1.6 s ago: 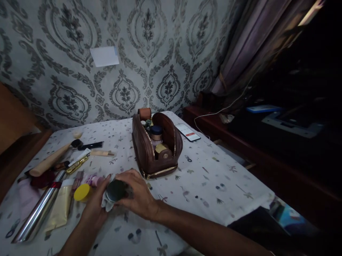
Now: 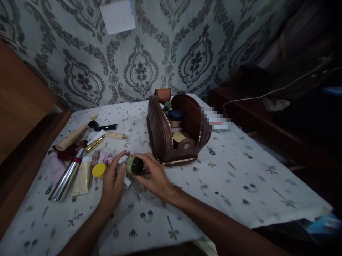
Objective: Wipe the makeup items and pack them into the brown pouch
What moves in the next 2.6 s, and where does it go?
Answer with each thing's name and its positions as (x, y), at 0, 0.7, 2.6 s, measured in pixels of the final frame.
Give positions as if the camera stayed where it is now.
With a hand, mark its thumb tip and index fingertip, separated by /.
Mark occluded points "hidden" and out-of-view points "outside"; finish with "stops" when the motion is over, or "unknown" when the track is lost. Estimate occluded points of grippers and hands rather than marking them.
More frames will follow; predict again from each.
white wipe: (125, 173) (129, 180) hidden
left hand: (124, 162)/(126, 152) (127, 173)/(129, 156) unknown
right hand: (133, 174)/(131, 156) (142, 156)/(135, 171) (175, 128)/(165, 126)

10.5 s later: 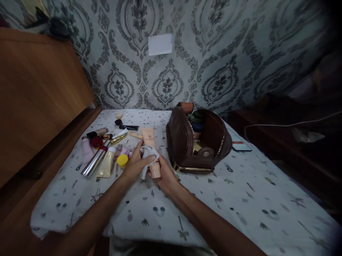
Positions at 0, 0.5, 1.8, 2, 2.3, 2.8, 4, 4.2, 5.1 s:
white wipe: (149, 156) (137, 153) (144, 150) (148, 156) (154, 164) (147, 155) (144, 152) (143, 150) hidden
peach cosmetic tube: (151, 151) (148, 158) (152, 156) (154, 156) (154, 147) (155, 155) (152, 161) (152, 162) (155, 168)
left hand: (156, 154)/(148, 139) (136, 138)/(140, 145) (146, 146)/(147, 151) unknown
right hand: (154, 150)/(150, 153) (151, 152)/(142, 157) (154, 148)/(149, 152) (155, 148)/(150, 150) (157, 149)/(147, 150) (152, 152)/(152, 151) unknown

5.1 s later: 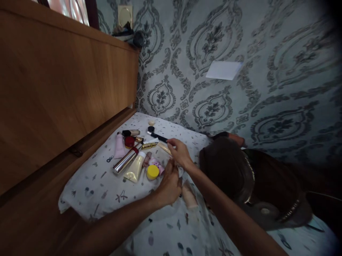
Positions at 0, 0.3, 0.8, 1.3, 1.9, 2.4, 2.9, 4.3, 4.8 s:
white wipe: hidden hidden hidden hidden (193, 174) (181, 186) (186, 184) (188, 181) (189, 184)
small amber jar with black lid: (151, 129) (151, 129) (152, 130) (171, 132) (196, 180) (197, 180) (200, 181) (200, 181) (205, 183)
left hand: (180, 180)/(179, 161) (180, 181)/(177, 163) (181, 183)/(178, 161) (178, 176)/(180, 162) (196, 175)/(197, 168) (183, 166)/(185, 167) (190, 169)/(190, 166) (192, 171)/(190, 170) (193, 173)/(193, 169)
right hand: (169, 144)/(165, 141) (151, 131)/(153, 127) (150, 131)/(152, 127) (174, 131)/(173, 130) (198, 181)/(197, 175) (207, 185)/(198, 170) (211, 185)/(202, 177) (213, 184)/(199, 176) (219, 183)/(204, 182)

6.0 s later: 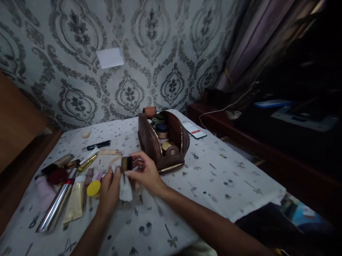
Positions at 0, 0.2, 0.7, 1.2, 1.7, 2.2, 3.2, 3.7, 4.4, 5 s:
white wipe: (125, 186) (122, 194) (127, 182) (130, 186) (128, 189) (125, 186) (118, 180) (115, 177) (107, 170) (116, 180)
small amber jar with black lid: (127, 164) (127, 168) (171, 116) (165, 120) (163, 127) stops
small cream-colored jar: (85, 134) (85, 134) (85, 134) (85, 134) (85, 134) (85, 134) (76, 138) (35, 143) (117, 164) (124, 164)
left hand: (120, 165)/(123, 166) (126, 171)/(119, 174) (132, 167)/(130, 170) (133, 170)/(133, 176) (131, 170)/(133, 175) (126, 168)/(129, 173) (129, 174)/(133, 169) (114, 173)/(117, 174) (107, 170)/(108, 160) (116, 169)/(121, 167)
right hand: (122, 174)/(129, 158) (127, 175)/(126, 162) (168, 121)/(166, 113) (167, 124)/(163, 118) (162, 112)/(166, 114) (95, 138)/(93, 136) (75, 144)/(73, 142) (25, 137)/(33, 141) (111, 174)/(114, 160) (119, 173)/(122, 160)

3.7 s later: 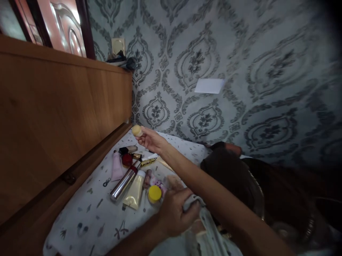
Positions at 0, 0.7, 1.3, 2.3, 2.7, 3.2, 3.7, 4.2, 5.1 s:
white wipe: (197, 208) (193, 195) (194, 211) (202, 196) (210, 202) (201, 200) (198, 211) (196, 216) (195, 214)
small cream-colored jar: (137, 131) (201, 194) (205, 199) (209, 195) (213, 198) (208, 197) (211, 197) (207, 193) (206, 199)
left hand: (198, 203)/(200, 207) (197, 196)/(194, 184) (200, 199)/(197, 197) (199, 206)/(210, 187) (201, 210)/(220, 197) (202, 204)/(206, 188) (205, 203)/(203, 200) (203, 200)/(199, 201) (202, 197)/(191, 197)
right hand: (138, 125)/(138, 129) (205, 206)/(203, 190) (206, 209)/(210, 195) (221, 206)/(210, 186) (223, 204)/(215, 194) (221, 205)/(211, 190) (221, 205)/(216, 189) (213, 204)/(217, 187) (206, 208)/(208, 192)

